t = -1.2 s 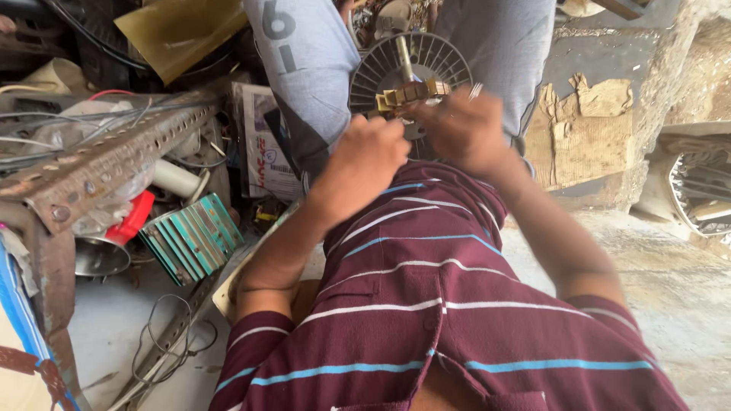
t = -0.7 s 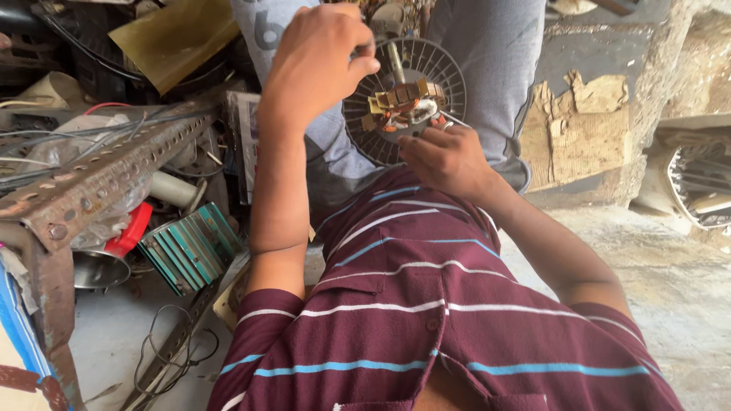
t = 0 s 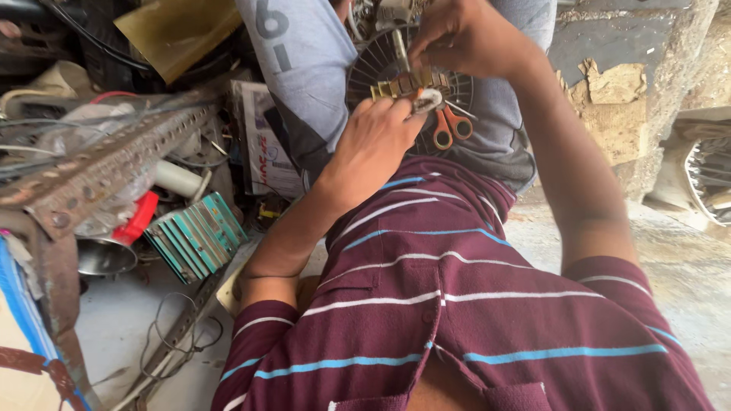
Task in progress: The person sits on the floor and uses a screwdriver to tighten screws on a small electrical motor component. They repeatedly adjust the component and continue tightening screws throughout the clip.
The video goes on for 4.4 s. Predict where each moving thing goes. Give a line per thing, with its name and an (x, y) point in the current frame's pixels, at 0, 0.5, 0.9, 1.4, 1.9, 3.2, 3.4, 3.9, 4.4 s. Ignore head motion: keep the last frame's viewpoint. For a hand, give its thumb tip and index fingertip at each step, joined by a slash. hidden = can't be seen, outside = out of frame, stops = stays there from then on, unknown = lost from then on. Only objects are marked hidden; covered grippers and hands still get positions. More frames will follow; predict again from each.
small electric motor with copper windings and metal shaft: (409, 91) (414, 91) (417, 88) (412, 90) (411, 94) (416, 92) (412, 93) (410, 92) (431, 94)
left hand: (415, 140)/(415, 126) (412, 120)/(414, 116) (419, 114)/(430, 105) (379, 93)/(370, 94) (396, 57)/(389, 49) (406, 46)/(400, 53) (426, 162)/(419, 151) (401, 31)/(388, 31) (428, 53)/(414, 53)
right hand: (422, 55)/(420, 47) (425, 93)/(424, 63) (430, 62)/(421, 64) (420, 129)/(414, 101) (428, 122)/(428, 114) (411, 38)/(408, 29) (431, 61)/(431, 54) (418, 115)/(424, 100) (417, 42)/(414, 29)

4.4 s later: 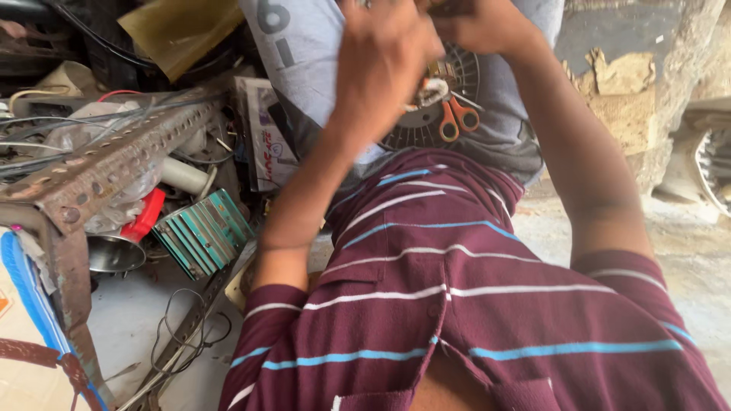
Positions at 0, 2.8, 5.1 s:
left hand: (433, 43)/(419, 44) (422, 60)/(419, 59) unknown
right hand: (421, 33)/(418, 20) (422, 33)/(420, 21) (422, 56)/(427, 47)

